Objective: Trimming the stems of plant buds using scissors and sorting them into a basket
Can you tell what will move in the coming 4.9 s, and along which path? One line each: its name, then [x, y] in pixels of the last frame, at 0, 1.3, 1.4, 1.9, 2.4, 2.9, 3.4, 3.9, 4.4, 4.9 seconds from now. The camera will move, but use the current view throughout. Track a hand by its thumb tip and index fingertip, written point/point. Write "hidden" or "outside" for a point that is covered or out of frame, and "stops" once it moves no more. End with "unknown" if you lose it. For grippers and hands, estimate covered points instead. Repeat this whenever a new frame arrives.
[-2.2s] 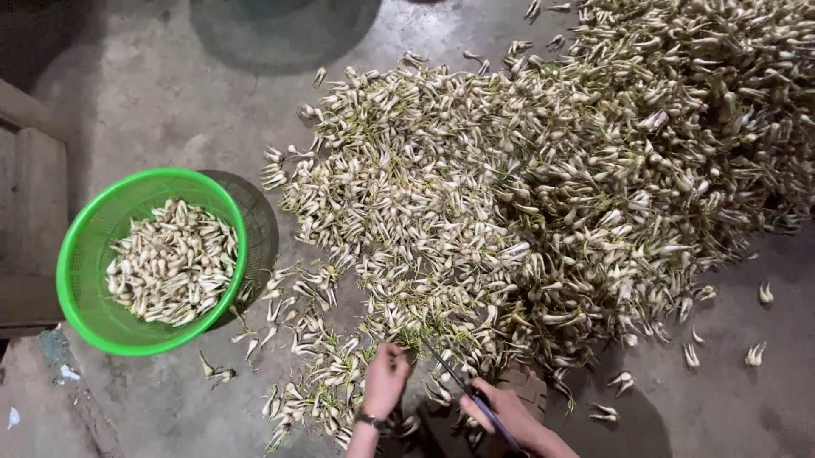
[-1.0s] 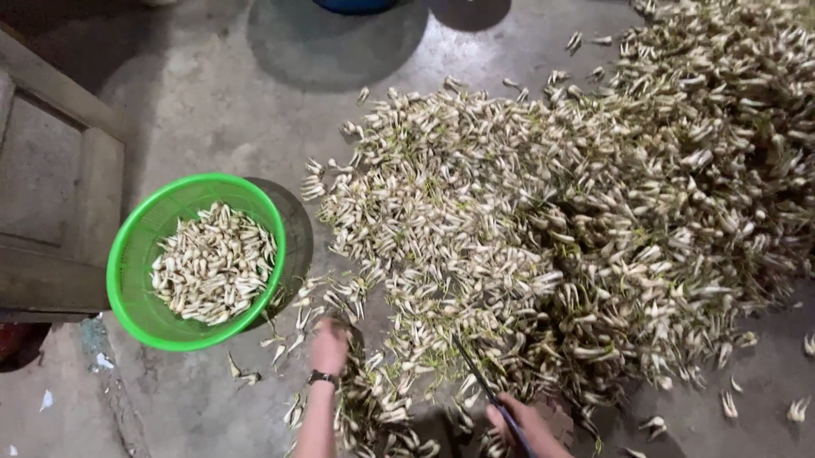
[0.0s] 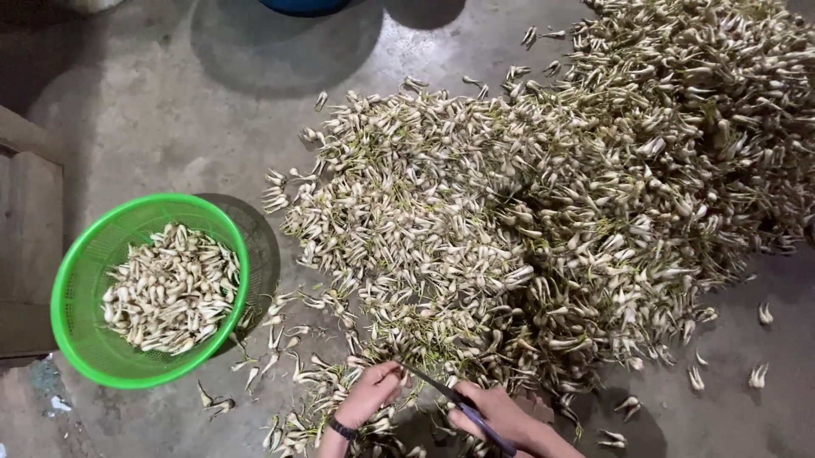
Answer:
scissors with purple handles: [461, 403] [461, 395] [461, 397] [461, 392] [456, 386] [442, 398] [439, 401] [443, 395] [439, 400] [445, 397]
handful of white plant buds: [396, 374] [366, 340] [385, 358] [381, 360] [377, 362] [374, 364] [375, 375] [325, 344] [380, 377] [348, 324]
left hand: [397, 377]/[408, 384] [382, 341]/[382, 336] [395, 359]/[396, 352] [320, 333]/[330, 333] [282, 316]/[284, 286] [372, 362]/[375, 352] [373, 374]/[375, 369] [333, 352]/[331, 341] [386, 388]/[391, 369] [358, 331]/[347, 328]
right hand: [453, 414]/[463, 412] [451, 401]/[459, 403] [450, 403]/[459, 405] [452, 403]/[460, 408] [449, 399]/[456, 399] [431, 408]/[441, 404] [431, 413]/[445, 412] [434, 403]/[444, 403] [431, 411]/[444, 408] [435, 404]/[450, 410]

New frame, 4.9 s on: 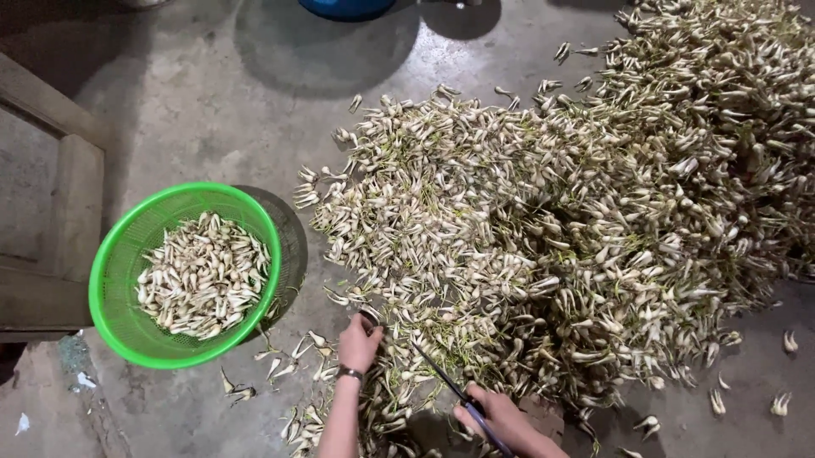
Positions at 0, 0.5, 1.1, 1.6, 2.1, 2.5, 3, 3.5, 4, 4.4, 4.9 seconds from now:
handful of white plant buds: [369, 322] [406, 366] [323, 339] [332, 344] [340, 348] [347, 354] [389, 374] [405, 390] [360, 382] [328, 376] hidden
left hand: [379, 329]/[368, 326] [401, 359]/[410, 352] [294, 328]/[314, 319] [296, 329]/[271, 314] [343, 353]/[338, 335] [345, 354]/[345, 337] [382, 375]/[384, 360] [408, 396]/[411, 391] [334, 346]/[311, 348] [328, 363]/[330, 358] [351, 346]/[352, 338]
right hand: [454, 406]/[468, 413] [449, 407]/[455, 405] [450, 405]/[457, 406] [464, 407]/[465, 397] [458, 402]/[461, 400] [459, 409]/[463, 398] [453, 414]/[461, 410] [448, 423]/[461, 404] [453, 413]/[468, 409] [457, 409]/[465, 408] [448, 415]/[462, 413]

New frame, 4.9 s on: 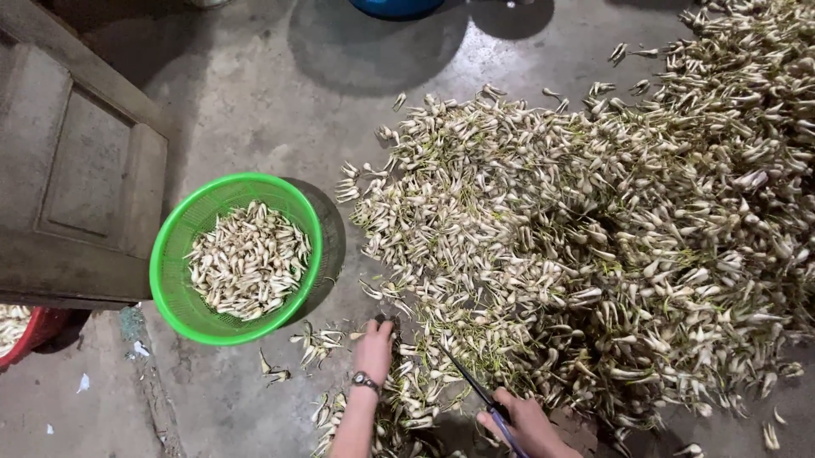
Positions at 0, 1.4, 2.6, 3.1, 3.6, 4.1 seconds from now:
handful of white plant buds: hidden hidden [404, 376] [389, 369] [375, 363] [380, 368]
left hand: [388, 336]/[389, 328] [422, 360]/[424, 359] [400, 348]/[413, 361] [307, 338]/[297, 340] [370, 357]/[370, 347] [392, 361]/[389, 354]
right hand: [480, 416]/[494, 417] [484, 410]/[490, 416] [477, 413]/[490, 421] [482, 411]/[491, 418] [492, 401]/[489, 423] [473, 416]/[476, 419]

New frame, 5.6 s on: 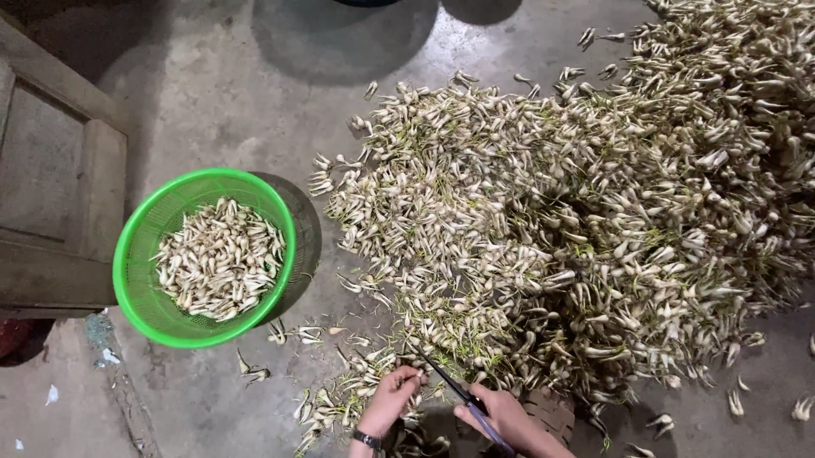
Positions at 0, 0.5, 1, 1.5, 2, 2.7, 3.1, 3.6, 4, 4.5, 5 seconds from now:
handful of white plant buds: [415, 379] [379, 358] [408, 373] [229, 308] hidden hidden hidden hidden hidden hidden hidden
small bunch of white plant buds: hidden hidden hidden hidden hidden [407, 373] [408, 388] [410, 389] [408, 379] [406, 367] [275, 311]
left hand: [417, 380]/[421, 375] [389, 361]/[382, 350] [420, 380]/[423, 375] [195, 317]/[222, 304] [293, 347]/[283, 343] [411, 378]/[419, 363] [404, 377]/[414, 383] [405, 380]/[416, 382] [360, 331]/[345, 320] [405, 372]/[410, 353] [279, 329]/[270, 318]

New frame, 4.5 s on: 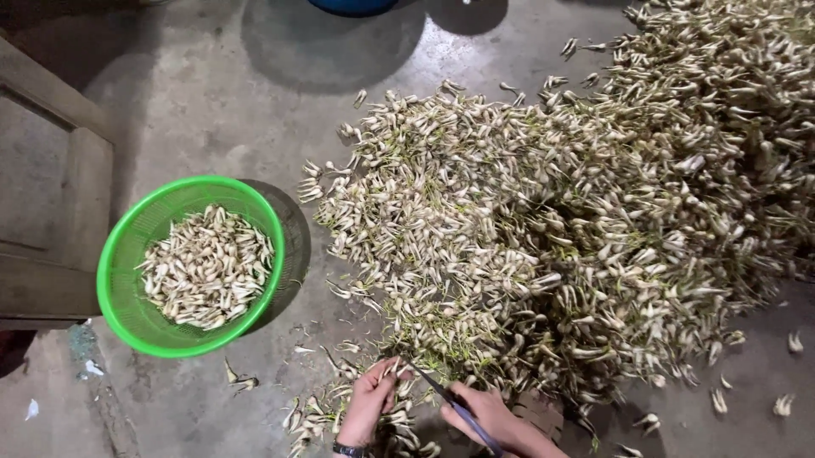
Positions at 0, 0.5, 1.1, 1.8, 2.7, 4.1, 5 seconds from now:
scissors with purple handles: [452, 402] [456, 397] [472, 396] [460, 406] [466, 399] [459, 411] [467, 410]
small bunch of white plant buds: [393, 370] [259, 318] hidden hidden hidden hidden hidden
small bunch of white plant buds: hidden hidden [340, 336] [401, 390] [392, 365] [330, 397] [374, 362]
left hand: [393, 376]/[398, 356] [264, 335]/[253, 325] [357, 341]/[346, 341] [404, 397]/[411, 382] [387, 367]/[390, 356] [337, 401]/[336, 396] [381, 350]/[379, 351]
right hand: [444, 410]/[448, 406] [446, 409]/[456, 408] [470, 413]/[471, 411] [452, 419]/[464, 413] [462, 411]/[469, 409] [457, 427]/[464, 421] [461, 426]/[470, 421]

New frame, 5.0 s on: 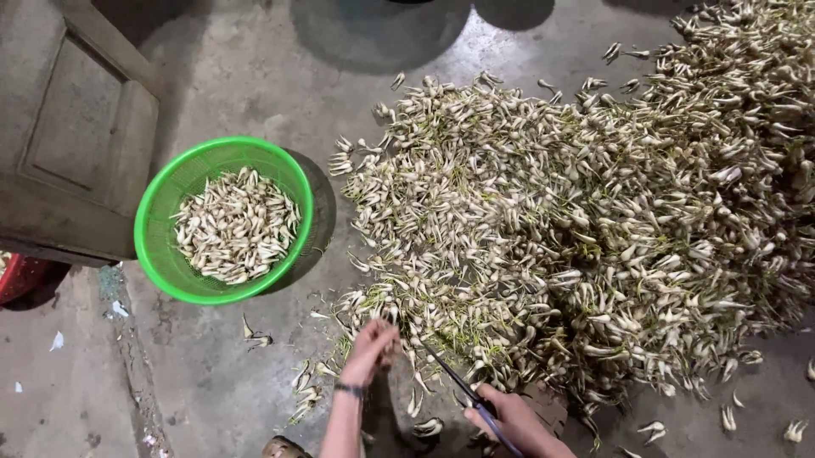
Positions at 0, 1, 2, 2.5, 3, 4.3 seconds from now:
scissors with purple handles: [475, 399] [471, 394] [473, 396] [471, 399] [481, 392] [490, 392]
small bunch of white plant buds: [388, 341] [423, 360] [321, 378] [409, 373] hidden hidden
left hand: [396, 330]/[394, 332] [419, 365]/[421, 347] [317, 374]/[306, 368] [420, 373]/[419, 365] [380, 322]/[372, 310] [395, 300]/[378, 296]

